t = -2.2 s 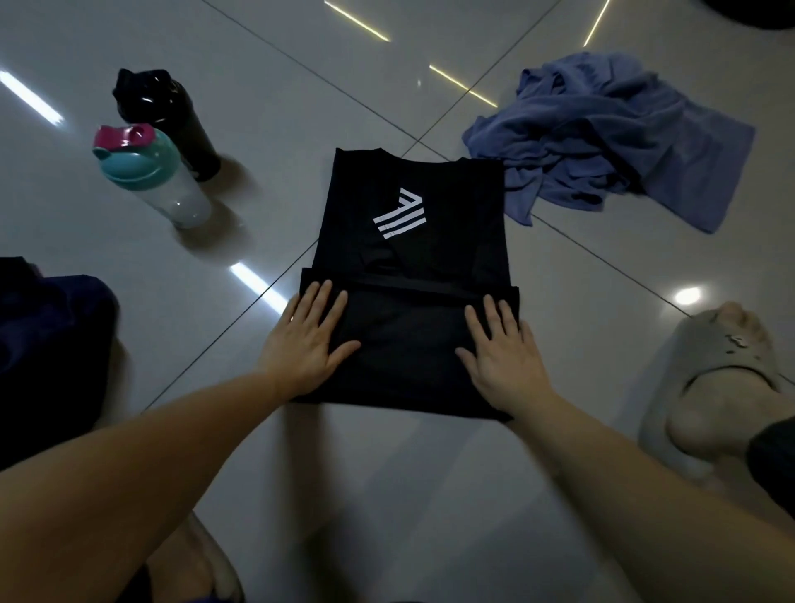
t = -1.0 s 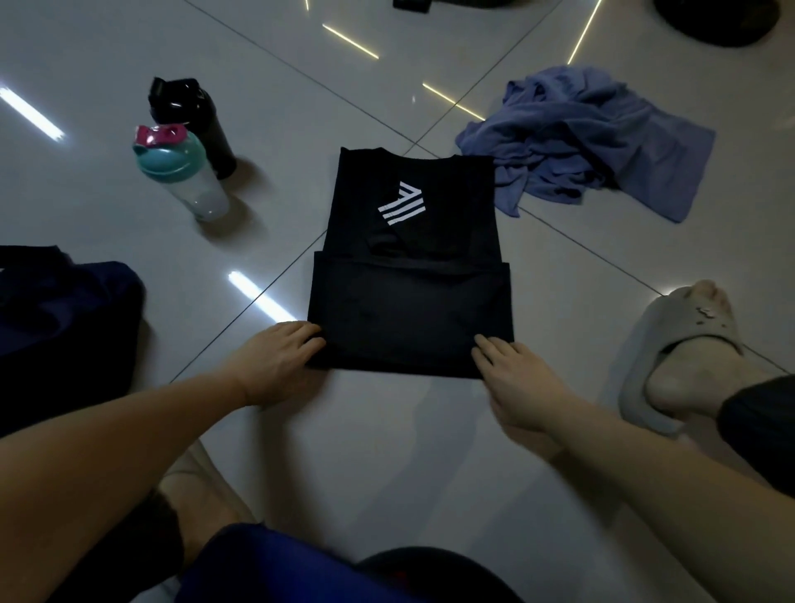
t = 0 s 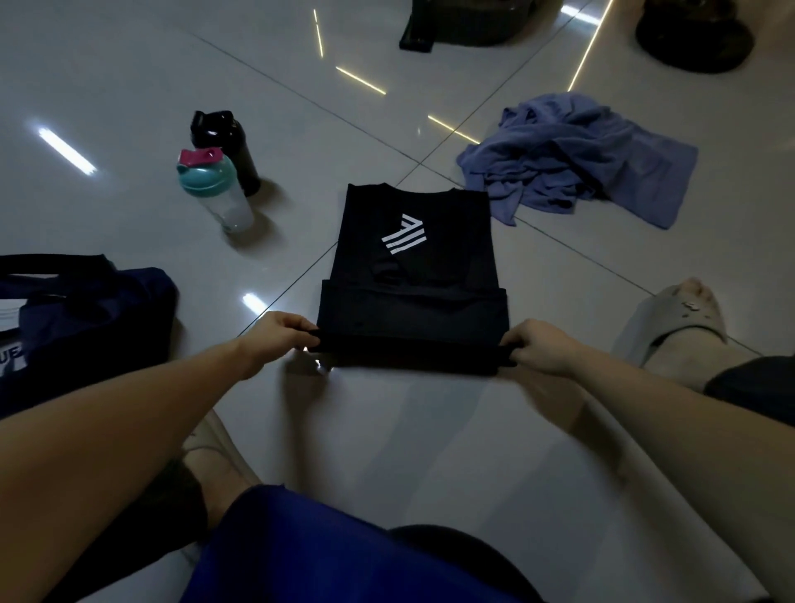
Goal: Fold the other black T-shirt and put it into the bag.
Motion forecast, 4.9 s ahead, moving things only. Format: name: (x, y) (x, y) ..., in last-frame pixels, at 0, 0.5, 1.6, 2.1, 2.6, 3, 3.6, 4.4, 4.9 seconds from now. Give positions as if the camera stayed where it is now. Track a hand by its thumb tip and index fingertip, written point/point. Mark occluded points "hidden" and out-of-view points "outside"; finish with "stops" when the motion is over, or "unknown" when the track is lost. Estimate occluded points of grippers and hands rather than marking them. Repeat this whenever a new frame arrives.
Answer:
black T-shirt: (414, 279) (420, 326) (415, 337) (415, 336) (415, 339) (414, 339) (426, 215) (409, 323) (407, 329)
left hand: (312, 347)/(318, 341) (303, 351)/(315, 355) (337, 269)/(339, 270) (373, 272)/(363, 254) (381, 268)/(371, 260) (377, 279)/(373, 270) (357, 176)/(356, 166) (343, 378)/(338, 365) (339, 336)/(321, 331)
right hand: (520, 356)/(505, 361) (548, 379)/(533, 385) (511, 284)/(503, 286) (473, 283)/(488, 271) (461, 286)/(477, 279) (468, 294)/(481, 287) (498, 186)/(491, 183) (456, 378)/(474, 373) (453, 331)/(466, 338)

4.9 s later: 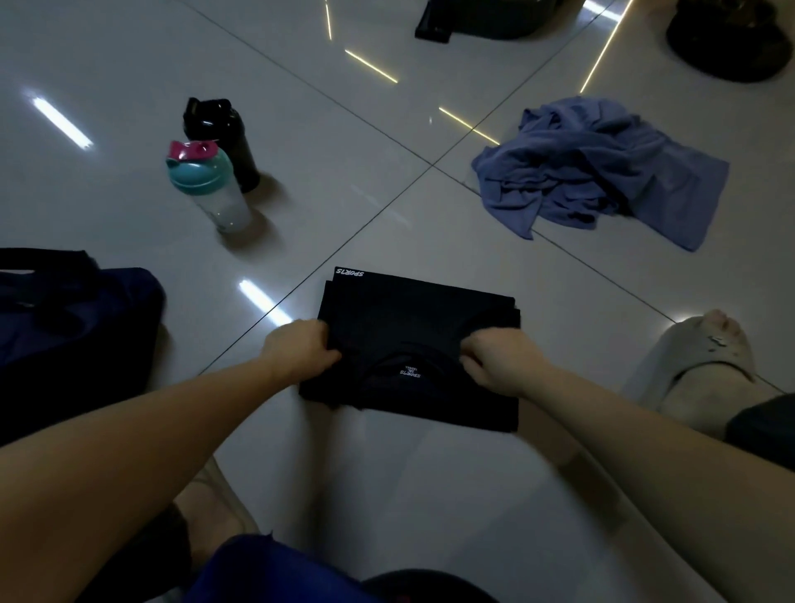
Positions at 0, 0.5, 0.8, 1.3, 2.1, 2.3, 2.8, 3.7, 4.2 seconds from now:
black T-shirt: (414, 349) (410, 350) (406, 344) (411, 346) (394, 206) (387, 238) (403, 341) (411, 357) (415, 354)
left hand: (339, 353)/(320, 346) (328, 358)/(321, 355) (309, 306)/(294, 313) (369, 356)/(366, 360) (322, 202)/(308, 184) (333, 270)/(323, 247) (355, 378)/(340, 373) (361, 327)/(361, 324) (357, 295)/(352, 288)
right hand: (464, 357)/(478, 365) (422, 299)/(428, 278) (428, 305)/(437, 302) (435, 302)/(443, 303) (458, 183)/(456, 158) (459, 254)/(463, 238) (461, 360)/(477, 360) (469, 334)/(472, 327) (480, 309)/(488, 306)

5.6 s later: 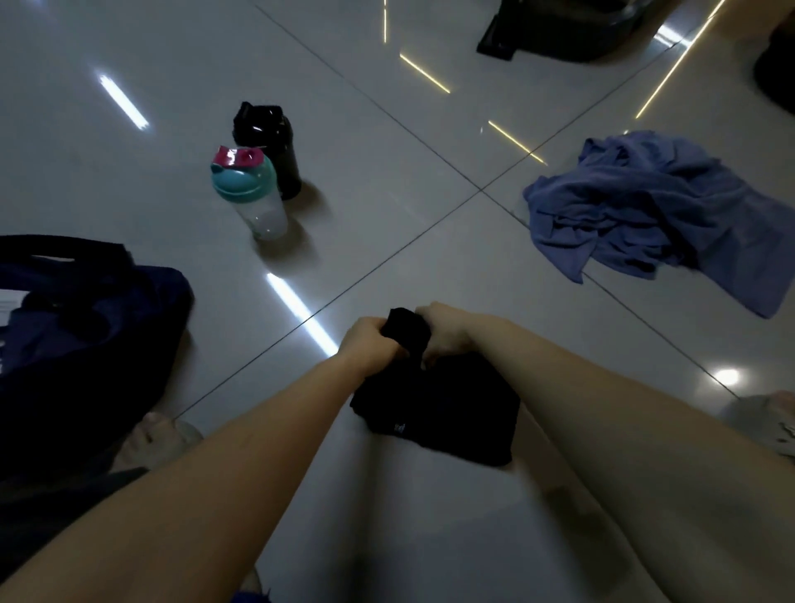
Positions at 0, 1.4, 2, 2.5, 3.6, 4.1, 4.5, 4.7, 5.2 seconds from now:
black T-shirt: (435, 398) (417, 393) (412, 379) (414, 368) (421, 383) (425, 410) (426, 397) (443, 346) (462, 269)
left hand: (401, 354)/(401, 345) (374, 430)/(380, 415) (371, 359)/(372, 362) (376, 335)/(369, 321) (426, 387)/(400, 347) (436, 398)/(410, 377) (429, 390)/(427, 373) (443, 353)/(441, 327) (465, 232)/(451, 228)
right hand: (423, 365)/(418, 329) (455, 432)/(446, 416) (454, 361)/(459, 362) (441, 339)/(453, 331) (433, 394)/(443, 345) (444, 397)/(476, 368) (451, 389)/(482, 360) (470, 337)/(481, 340) (507, 209)/(501, 212)

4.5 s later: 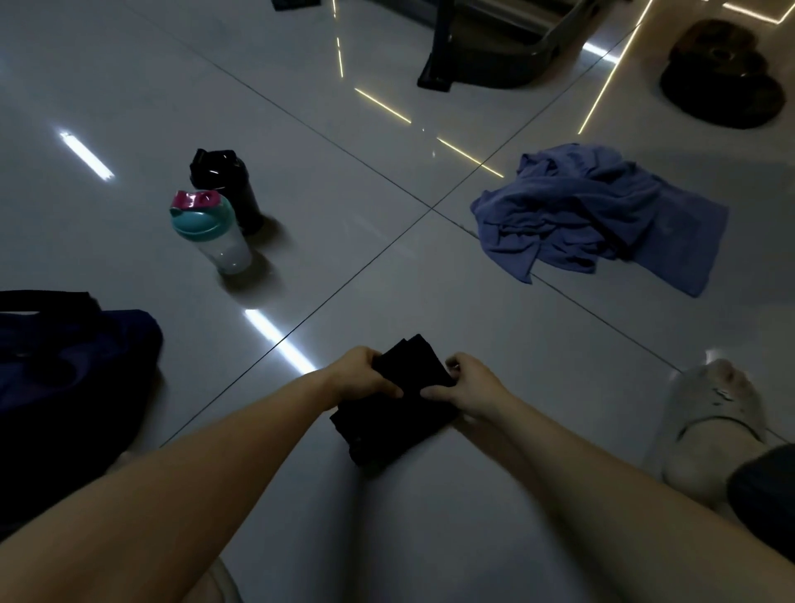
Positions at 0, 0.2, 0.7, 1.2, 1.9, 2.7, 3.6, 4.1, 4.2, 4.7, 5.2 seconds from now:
black T-shirt: (395, 404) (404, 353) (399, 277) (214, 163) outside outside outside (4, 521) (7, 517) (4, 529) (102, 449)
navy duffel bag: (68, 398) (68, 398) (68, 398) (68, 398) (68, 398) outside (43, 487) (47, 477) (40, 481) (41, 484) (64, 465)
left hand: (396, 397)/(393, 381) (402, 359)/(400, 335) (392, 244)/(385, 243) (127, 64)/(165, 83) outside outside outside outside outside outside (70, 465)/(61, 461)
right hand: (417, 393)/(446, 364) (428, 342)/(442, 345) (427, 222)/(427, 225) (199, 22)/(215, 19) outside (20, 361)/(33, 347) (25, 485)/(92, 448) (73, 492)/(88, 489) (72, 478)/(75, 474) (156, 411)/(170, 410) (163, 399)/(189, 398)

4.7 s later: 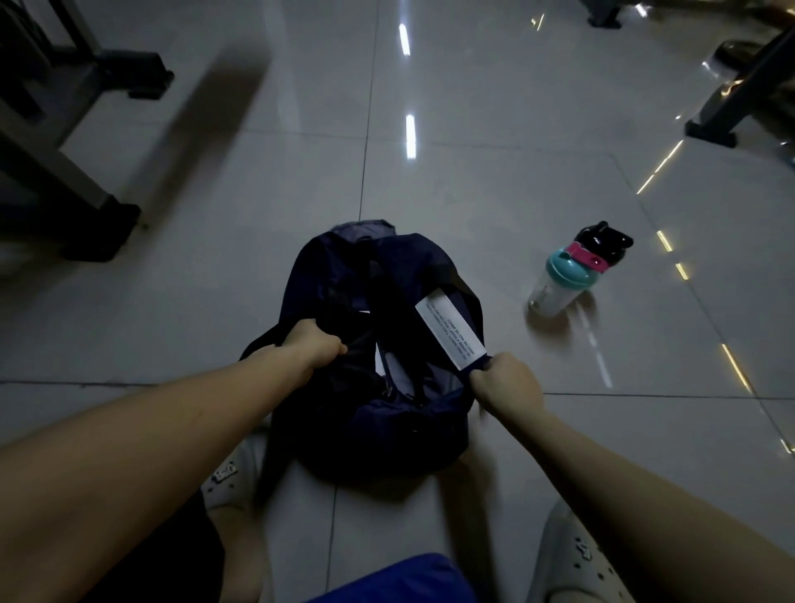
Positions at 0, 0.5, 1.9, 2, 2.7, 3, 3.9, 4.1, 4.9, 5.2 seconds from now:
black T-shirt: (345, 363) (412, 364) (422, 362) (421, 366) (427, 355) (424, 362) (417, 373) (417, 373) hidden hidden
navy duffel bag: (373, 354) (386, 349) (391, 348) (390, 350) (391, 346) (392, 349) (393, 355) (392, 356) (381, 353) (380, 352)
left hand: (347, 347)/(334, 333) (401, 361)/(389, 351) (422, 381)/(403, 338) (424, 389)/(408, 344) (442, 381)/(441, 357) (455, 404)/(441, 370) (417, 446)/(394, 420) (384, 459)/(395, 423) (344, 385)/(306, 380) (325, 375)/(310, 389)
right hand: (480, 379)/(487, 386) (481, 373)/(492, 385) (490, 365)/(499, 373) (495, 368)/(504, 376) (481, 362)/(488, 371) (488, 371)/(497, 378) (482, 370)/(494, 381) (474, 364)/(493, 378) (464, 334)/(479, 342) (451, 334)/(466, 354)

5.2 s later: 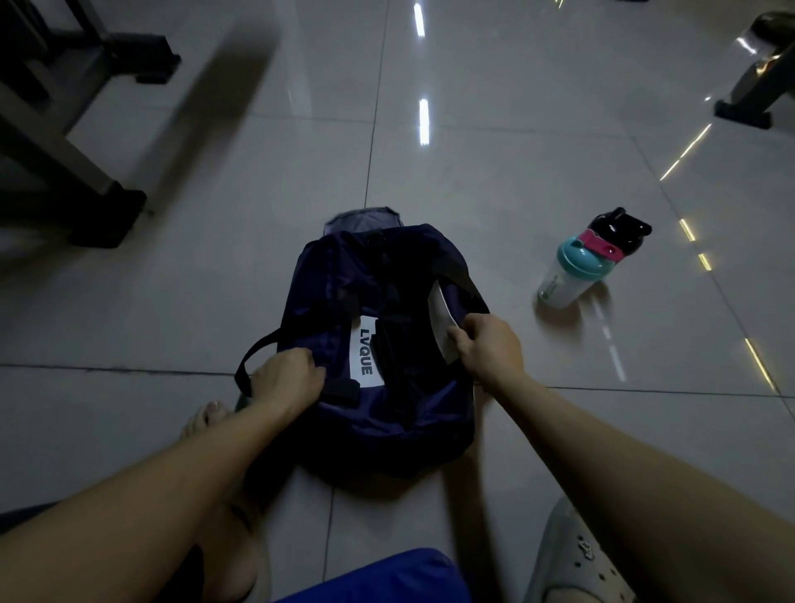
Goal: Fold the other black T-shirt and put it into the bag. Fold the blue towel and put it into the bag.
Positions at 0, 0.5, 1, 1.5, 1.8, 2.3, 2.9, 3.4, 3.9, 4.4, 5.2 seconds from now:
navy duffel bag: (379, 342) (376, 347) (371, 350) (378, 349) (374, 343) (367, 344) (379, 334) (382, 319) (390, 334) (404, 261) hidden
left hand: (325, 365)/(309, 378) (332, 383)/(330, 383) (246, 322)/(243, 340) (366, 353)/(302, 319) (329, 352)/(311, 364) (312, 342)/(299, 369) (320, 290)/(313, 316) (297, 275)/(295, 292) (360, 246)/(351, 257) (740, 320)/(719, 321) outside
right hand: (453, 325)/(469, 345) (440, 333)/(448, 352) (439, 330)/(435, 323) (421, 329)/(410, 311) (401, 332)/(402, 339) (400, 358)/(403, 361) (477, 285)/(480, 294) (474, 288)/(475, 296) (481, 309)/(488, 312) outside outside

